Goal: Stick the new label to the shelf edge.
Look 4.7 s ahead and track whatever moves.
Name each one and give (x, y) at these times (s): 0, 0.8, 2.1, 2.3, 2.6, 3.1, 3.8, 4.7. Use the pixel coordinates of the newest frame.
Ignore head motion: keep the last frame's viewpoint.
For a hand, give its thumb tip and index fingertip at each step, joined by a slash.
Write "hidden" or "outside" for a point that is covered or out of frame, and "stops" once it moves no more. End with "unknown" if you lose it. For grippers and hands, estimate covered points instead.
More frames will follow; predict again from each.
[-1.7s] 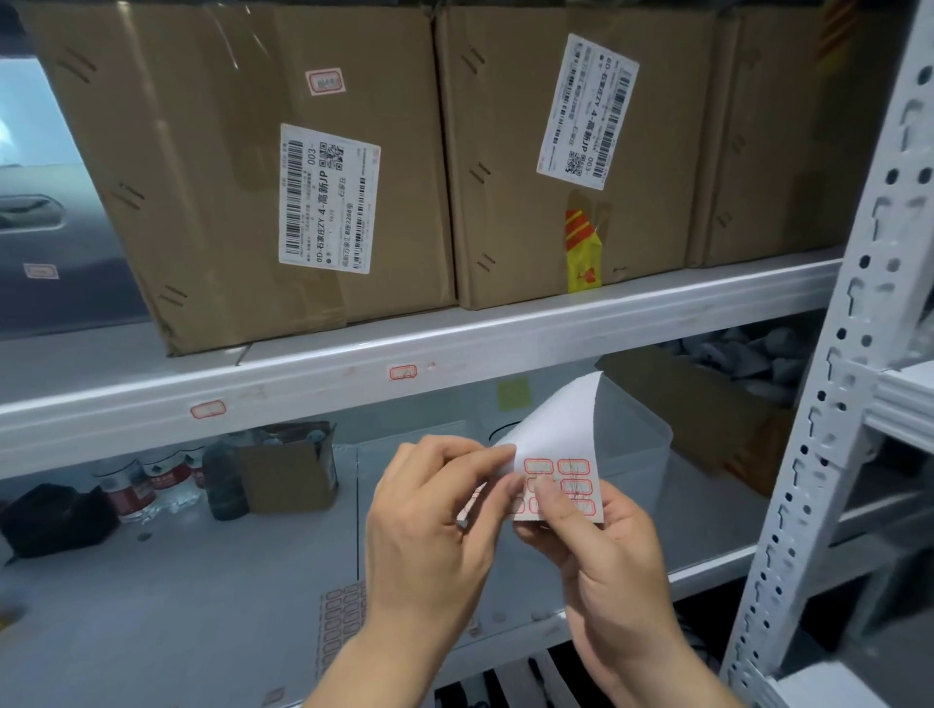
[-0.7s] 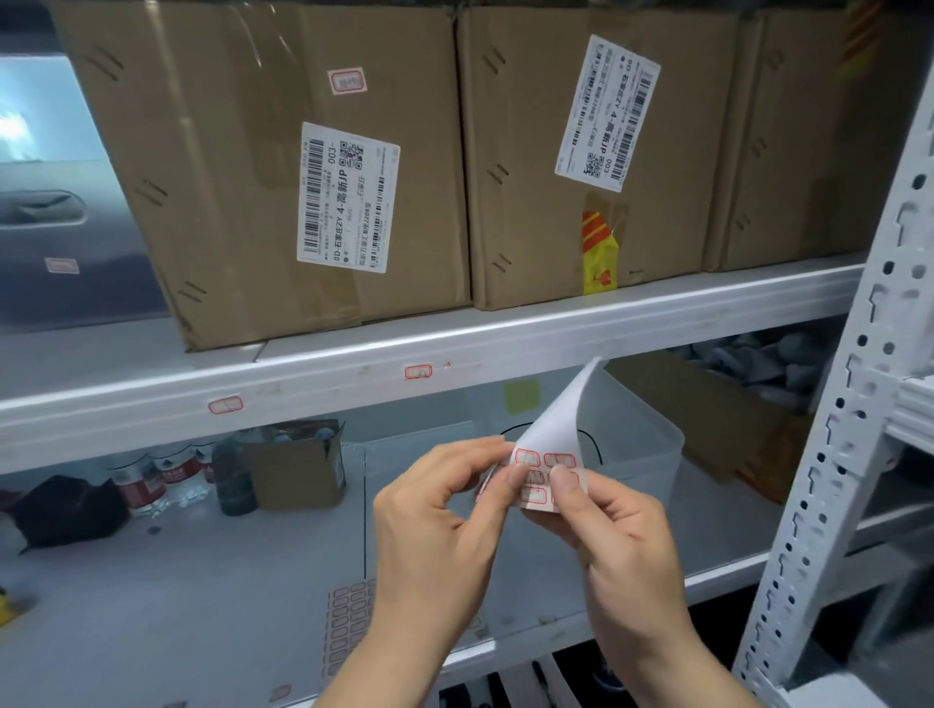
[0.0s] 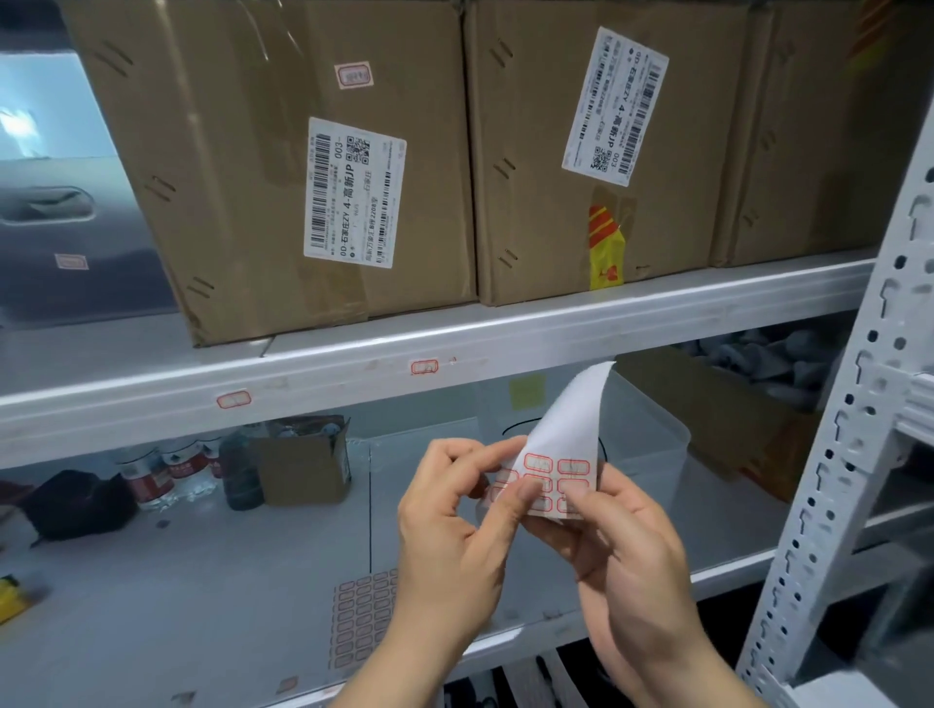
white label backing sheet: (563, 445) (578, 441) (577, 435) (574, 432) (576, 432) (600, 437) (622, 422) (612, 424)
small red-bordered label: (539, 463) (544, 462) (552, 461) (553, 460) (552, 455) (566, 381) (573, 344) (572, 343)
small red-bordered label: (574, 467) (581, 469) (585, 461) (582, 458) (587, 455) (617, 456) (639, 439) (629, 441)
left hand: (533, 472)/(526, 436) (530, 457)/(534, 447) (533, 454)/(531, 469) (540, 459)/(537, 476) (534, 448)/(534, 465) (565, 391)/(560, 395) (580, 342)/(570, 356) (578, 337)/(552, 344)
right hand: (565, 478)/(530, 461) (569, 468)/(539, 465) (567, 478)/(538, 483) (561, 472)/(540, 489) (565, 471)/(543, 475) (596, 469)/(577, 470) (630, 450)/(609, 451) (616, 457)/(601, 461)

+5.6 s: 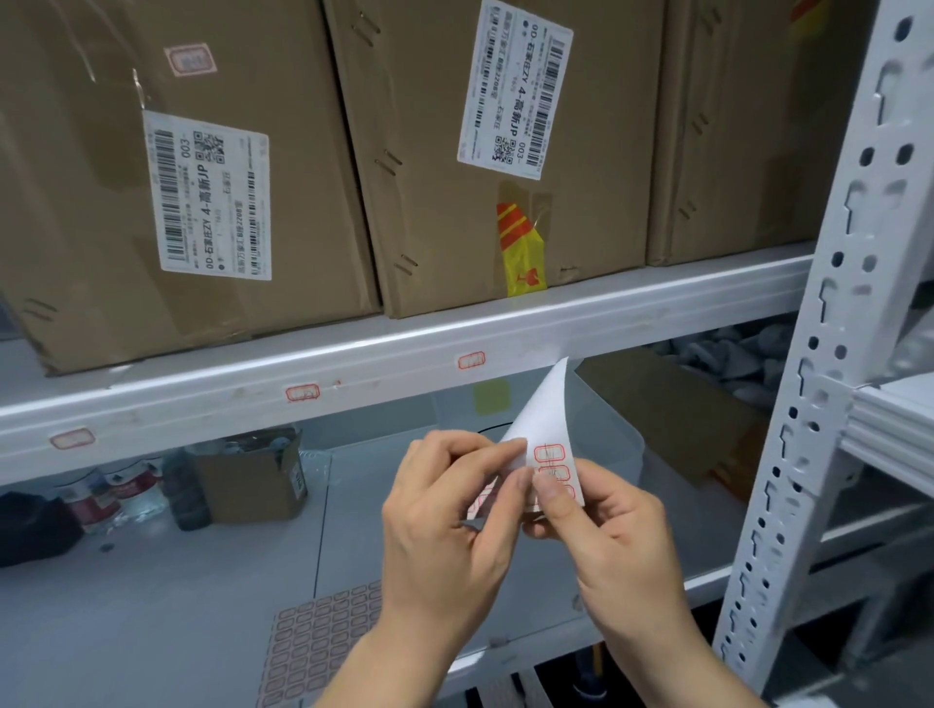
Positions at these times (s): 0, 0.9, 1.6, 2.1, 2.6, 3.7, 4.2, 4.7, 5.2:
white label backing sheet: (546, 438) (529, 443) (553, 446) (565, 441) (575, 437) (630, 443) stops
small red-bordered label: (549, 453) (523, 465) (529, 471) (541, 476) (566, 476) (629, 333) (623, 323) stops
left hand: (518, 462)/(515, 441) (509, 465)/(509, 455) (512, 473)/(516, 471) (518, 470)/(523, 484) (544, 473)/(545, 486) (633, 332)/(622, 342) (630, 319)/(615, 338) (632, 317)/(596, 316) (584, 440)/(582, 441)
right hand: (540, 469)/(514, 472) (524, 485)/(504, 468) (536, 482)/(511, 474) (532, 495)/(513, 478) (560, 483)/(547, 473) (615, 470)/(611, 470) (636, 480)/(624, 473) (630, 482)/(621, 472) (624, 472)/(620, 468)

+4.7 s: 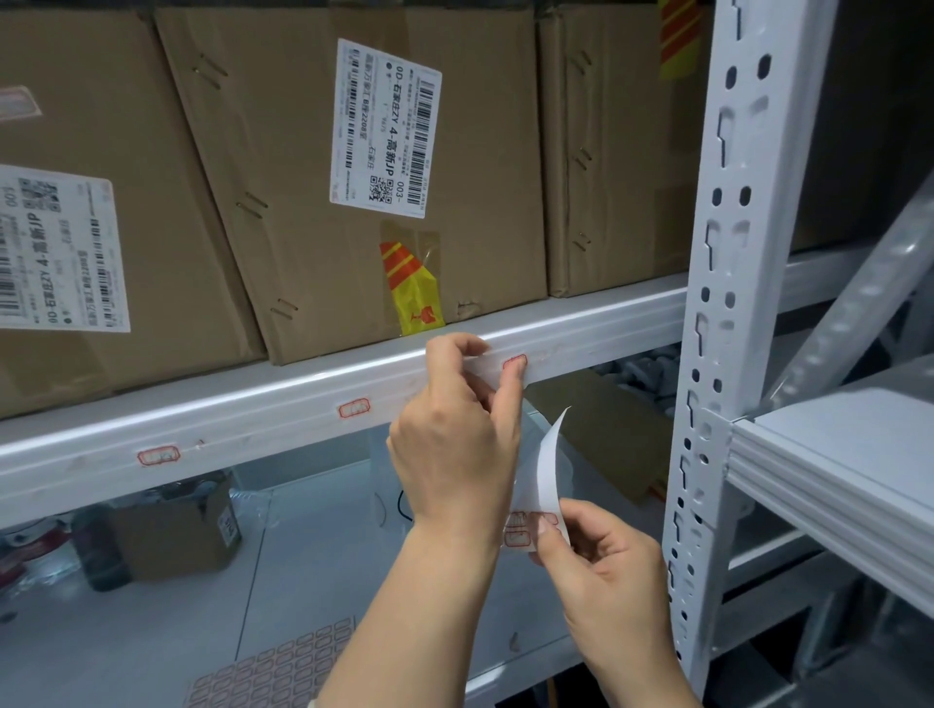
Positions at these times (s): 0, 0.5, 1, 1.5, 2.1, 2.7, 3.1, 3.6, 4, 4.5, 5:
white label backing sheet: (543, 485) (533, 490) (410, 546) (183, 641) outside outside outside outside outside outside outside
left hand: (521, 355)/(485, 355) (480, 485)/(479, 485) (393, 631)/(377, 564) (85, 707)/(113, 700) outside outside outside outside outside outside outside
right hand: (538, 521)/(526, 512) (524, 515)/(518, 512) (422, 593)/(421, 545) outside outside outside outside outside outside outside outside

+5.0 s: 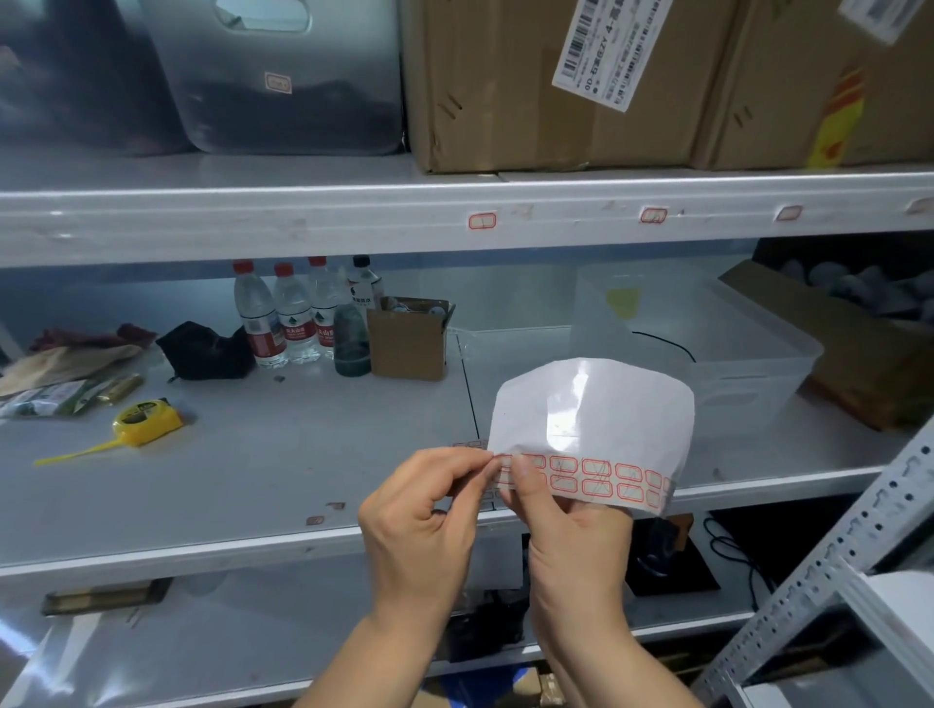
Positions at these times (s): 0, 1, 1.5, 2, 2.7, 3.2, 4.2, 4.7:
white label backing sheet: (591, 429) (574, 422) (571, 431) (582, 430) (619, 469) (674, 457) (649, 471) (632, 473)
small red-bordered label: (502, 461) (496, 473) (497, 475) (505, 474) (548, 490) (534, 491) (496, 542) (495, 531)
small red-bordered label: (531, 461) (524, 473) (527, 477) (535, 473) (569, 478) (633, 483) (612, 507) (598, 505)
small red-bordered label: (563, 464) (556, 475) (559, 480) (567, 476) (601, 481) (666, 488) (640, 507) (623, 505)
left hand: (485, 461)/(489, 458) (488, 471)/(482, 476) (483, 473)/(484, 465) (492, 474)/(488, 479) (526, 478)/(525, 488) (515, 488)/(518, 496) (492, 548)/(492, 546) (489, 538)/(488, 538)
right hand: (519, 462)/(538, 434) (509, 476)/(523, 443) (516, 478)/(530, 438) (519, 474)/(534, 447) (568, 478)/(566, 470) (635, 486)/(647, 465) (614, 512)/(628, 486) (600, 511)/(612, 488)

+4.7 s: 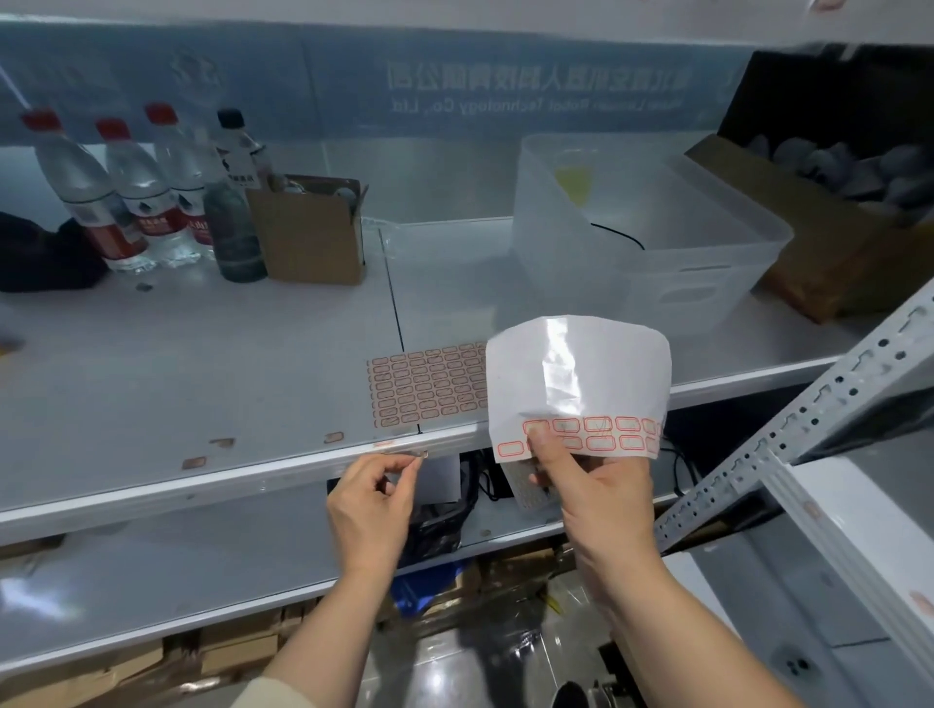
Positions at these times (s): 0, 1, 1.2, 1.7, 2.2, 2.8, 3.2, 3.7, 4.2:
white label backing sheet: (576, 387) (579, 386) (577, 385) (598, 365) (649, 354) (674, 352) (674, 354) (680, 356) (673, 360)
small red-bordered label: (536, 426) (538, 423) (539, 418) (567, 417) (589, 417) (598, 411) (604, 412) (627, 414) (622, 424)
small red-bordered label: (565, 425) (569, 422) (571, 416) (601, 417) (625, 416) (634, 413) (636, 413) (652, 412) (640, 414)
left hand: (415, 463)/(413, 464) (418, 457)/(411, 455) (423, 460)/(423, 465) (551, 426)/(539, 404) (584, 414)/(575, 403) (589, 410)/(591, 400) (590, 413)/(594, 403) (607, 416)/(608, 420) (601, 420)/(601, 427)
right hand: (537, 436)/(553, 405) (544, 433)/(558, 402) (547, 430)/(555, 403) (569, 425)/(575, 394) (613, 412)/(592, 389) (632, 412)/(597, 391) (634, 416)/(600, 400) (645, 413)/(609, 401) (640, 413)/(608, 401)

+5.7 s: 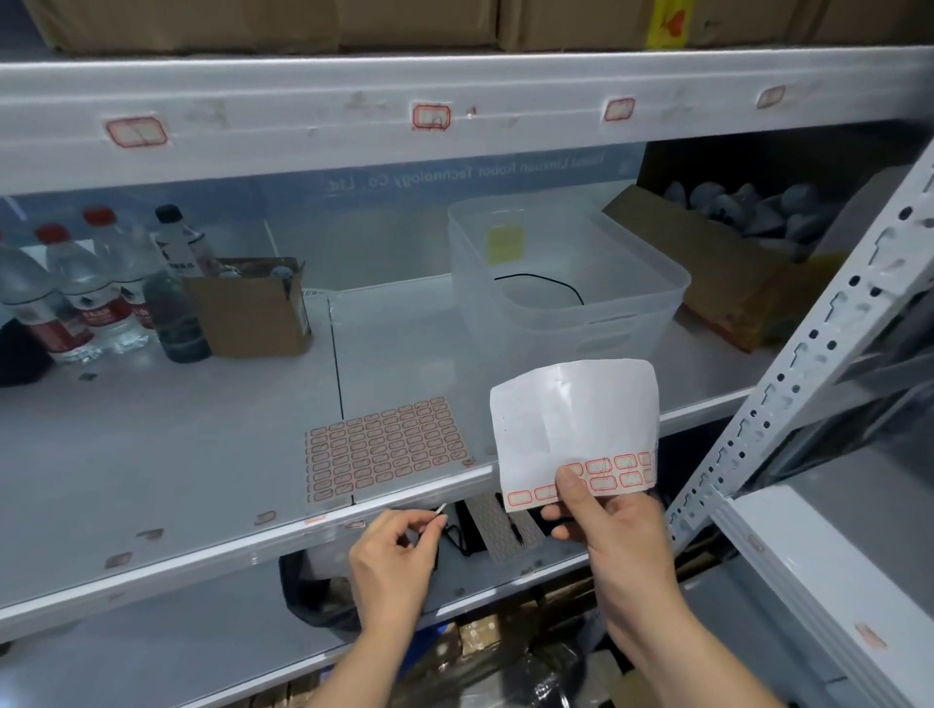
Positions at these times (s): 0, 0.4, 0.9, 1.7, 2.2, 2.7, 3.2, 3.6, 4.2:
white label backing sheet: (576, 431) (576, 432) (576, 435) (575, 432) (575, 425) (618, 411) (632, 413) (616, 405) (612, 403)
small red-bordered label: (572, 469) (574, 469) (575, 469) (575, 467) (572, 463) (547, 458) (535, 458) (540, 453) (546, 456)
left hand: (444, 522)/(442, 520) (451, 508)/(450, 511) (458, 504)/(452, 505) (455, 500)/(445, 511) (501, 479)/(499, 472) (534, 464)/(524, 444) (530, 464)/(524, 446) (528, 456)/(528, 458) (527, 455)/(527, 461)
right hand: (565, 477)/(557, 467) (566, 477)/(559, 469) (567, 475)/(559, 470) (570, 471)/(560, 471) (562, 467)/(554, 462) (573, 450)/(540, 446) (556, 464)/(531, 466) stops

